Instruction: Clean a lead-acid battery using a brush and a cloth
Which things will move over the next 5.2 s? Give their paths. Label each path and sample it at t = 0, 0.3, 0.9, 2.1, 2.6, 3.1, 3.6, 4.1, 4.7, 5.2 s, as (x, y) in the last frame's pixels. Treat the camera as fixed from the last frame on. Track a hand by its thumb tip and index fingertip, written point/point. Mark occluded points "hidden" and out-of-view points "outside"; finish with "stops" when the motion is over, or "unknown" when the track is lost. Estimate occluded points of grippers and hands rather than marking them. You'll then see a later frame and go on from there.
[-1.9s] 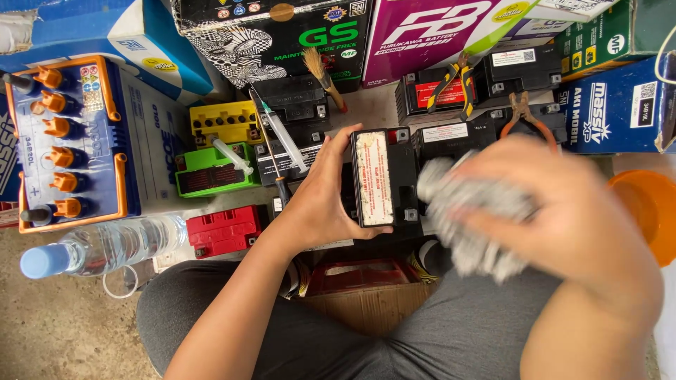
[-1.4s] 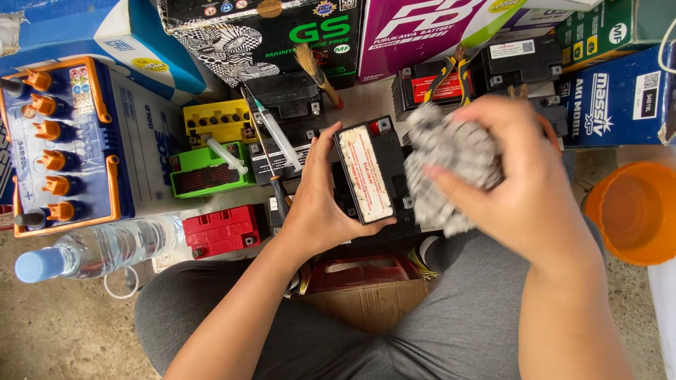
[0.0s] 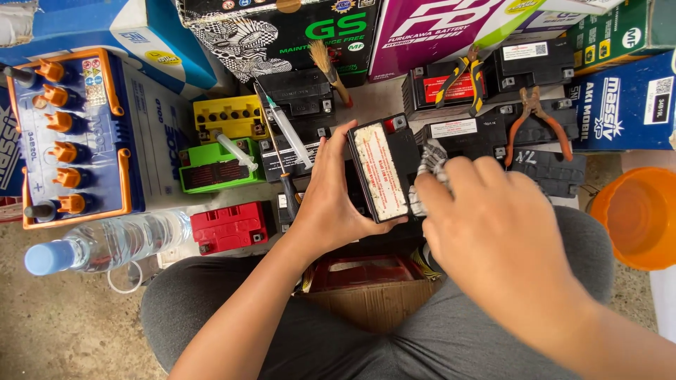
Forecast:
small black battery with white and red labels: (387, 169) (385, 167) (389, 169) (404, 159) (409, 158) (405, 153) (408, 156) (405, 155) (408, 154) (411, 154)
grey checked cloth: (430, 172) (426, 199) (429, 240) (472, 175) (482, 191) (452, 184) (443, 183) (444, 181) (450, 192) (410, 240)
left hand: (400, 220)/(353, 125) (400, 220)/(353, 124) (407, 219)/(353, 128) (383, 193)/(362, 124) (392, 197)/(372, 132) (384, 202)/(367, 129) (385, 203)/(366, 133) (383, 203)/(364, 134) (391, 208)/(365, 130) (407, 233)/(366, 129)
right hand: (435, 217)/(429, 187) (433, 220)/(421, 176) (435, 250)/(429, 216) (450, 198)/(450, 142) (486, 188)/(531, 157) (449, 180)/(458, 175) (438, 184)/(444, 177) (437, 184)/(440, 180) (450, 182)/(458, 176) (412, 228)/(395, 220)

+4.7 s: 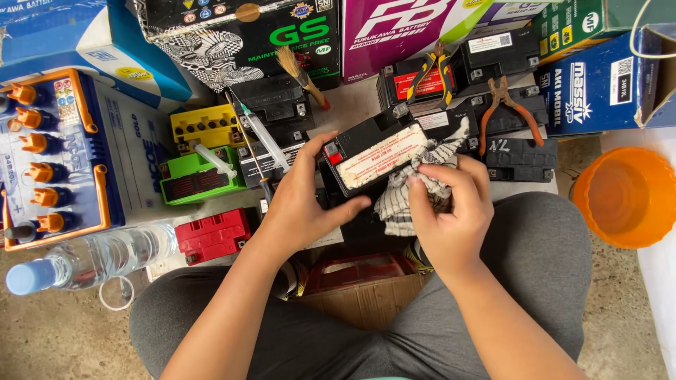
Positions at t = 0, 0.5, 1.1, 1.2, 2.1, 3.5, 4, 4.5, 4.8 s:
small black battery with white and red labels: (374, 151) (374, 151) (373, 152) (371, 149) (346, 180) (314, 151) (306, 144) (301, 143) (297, 150)
grey checked cloth: (417, 185) (382, 235) (394, 189) (418, 181) (422, 212) (347, 194) (321, 199) (314, 200) (358, 149)
left hand: (362, 205)/(331, 132) (377, 228)/(331, 130) (361, 197)/(331, 134) (362, 198)/(330, 137) (323, 190)/(313, 144) (263, 164)/(317, 160) (250, 159)/(306, 156) (253, 161)/(309, 156) (254, 158)/(313, 155)
right hand: (417, 175)/(422, 169) (383, 222)/(367, 217) (385, 188)/(382, 182) (424, 167)/(424, 163) (432, 174)/(418, 156) (315, 234)/(312, 211) (290, 242)/(281, 237) (291, 238)/(275, 242) (345, 171)/(336, 161)

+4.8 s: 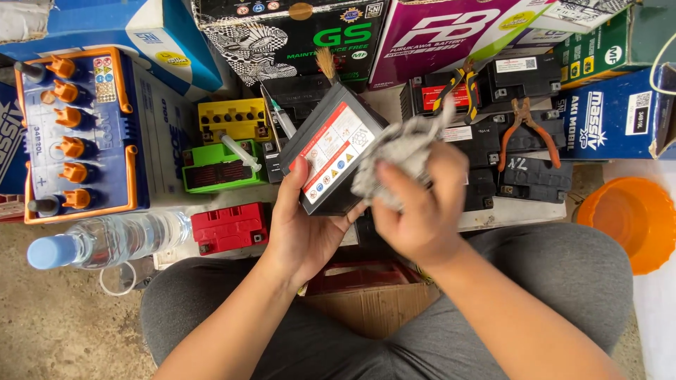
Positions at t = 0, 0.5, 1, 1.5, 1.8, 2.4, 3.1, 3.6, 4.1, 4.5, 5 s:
small black battery with white and red labels: (334, 151) (339, 148) (342, 148) (340, 146) (346, 164) (370, 196) (350, 186) (344, 178) (348, 157) (325, 178) (321, 188)
grey checked cloth: (399, 156) (376, 176) (345, 201) (346, 201) (423, 110) (432, 117) (419, 137) (414, 145) (425, 131) (388, 149) (360, 151)
left hand: (293, 155)/(347, 158) (300, 157)/(348, 156) (294, 167)/(343, 174) (293, 162)/(341, 168) (310, 171)/(357, 165) (338, 200)/(348, 183) (319, 184)/(336, 173) (311, 181)/(329, 165) (269, 153)/(329, 138) (249, 164)/(324, 121) (281, 169)/(320, 123)
right hand: (381, 177)/(378, 165) (352, 202)/(335, 197) (325, 234)/(313, 232) (323, 231)/(309, 233) (421, 128)/(428, 94) (433, 134)/(435, 110) (421, 151)/(423, 124) (413, 157)/(420, 118) (398, 161)/(412, 108) (379, 175)/(387, 125) (361, 189)/(351, 138)

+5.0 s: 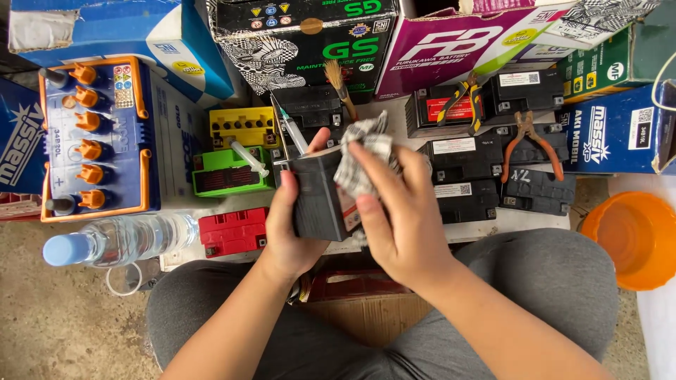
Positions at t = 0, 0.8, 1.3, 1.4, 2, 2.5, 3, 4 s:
small black battery with white and red labels: (325, 194) (331, 190) (341, 190) (345, 189) (347, 186) (355, 202) (383, 265) (390, 183)
grey checked cloth: (364, 158) (366, 174) (386, 176) (408, 176) (408, 175) (478, 135) (492, 141) (492, 141)
left hand: (287, 175)/(326, 132) (332, 200)/(309, 131) (350, 210)/(305, 127) (344, 205)/(300, 129) (344, 209)/(296, 128) (328, 221)/(321, 131) (341, 257)/(386, 161) (298, 202)/(264, 188)
right hand: (365, 196)/(355, 147) (361, 200)/(351, 179) (382, 199)/(371, 187) (401, 191)/(391, 173) (402, 197)/(396, 179) (457, 145)/(487, 101) (400, 308)/(368, 222) (397, 219)/(387, 153)

